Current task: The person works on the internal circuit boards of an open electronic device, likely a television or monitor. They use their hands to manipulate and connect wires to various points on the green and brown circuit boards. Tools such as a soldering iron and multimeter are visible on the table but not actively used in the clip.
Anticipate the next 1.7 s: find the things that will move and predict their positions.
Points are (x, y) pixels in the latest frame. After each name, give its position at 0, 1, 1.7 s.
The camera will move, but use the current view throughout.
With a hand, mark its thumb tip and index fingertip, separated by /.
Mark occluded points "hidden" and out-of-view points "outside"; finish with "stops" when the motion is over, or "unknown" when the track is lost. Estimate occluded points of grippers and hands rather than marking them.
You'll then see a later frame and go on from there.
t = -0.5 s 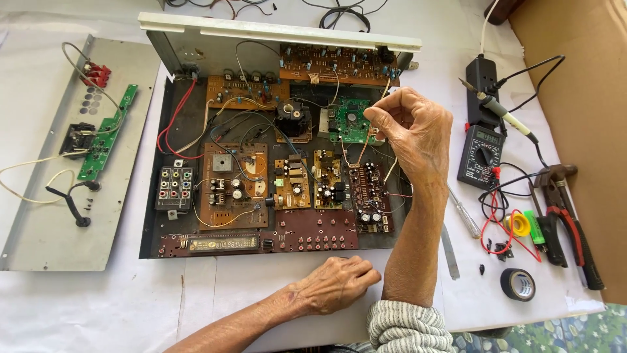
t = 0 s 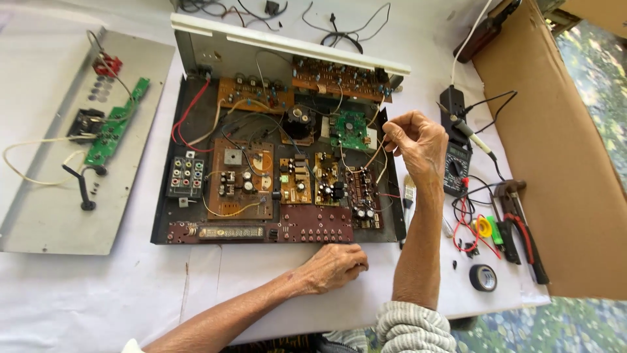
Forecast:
right hand: (386, 125)/(388, 129) (367, 212)/(367, 202) (368, 208)/(368, 199)

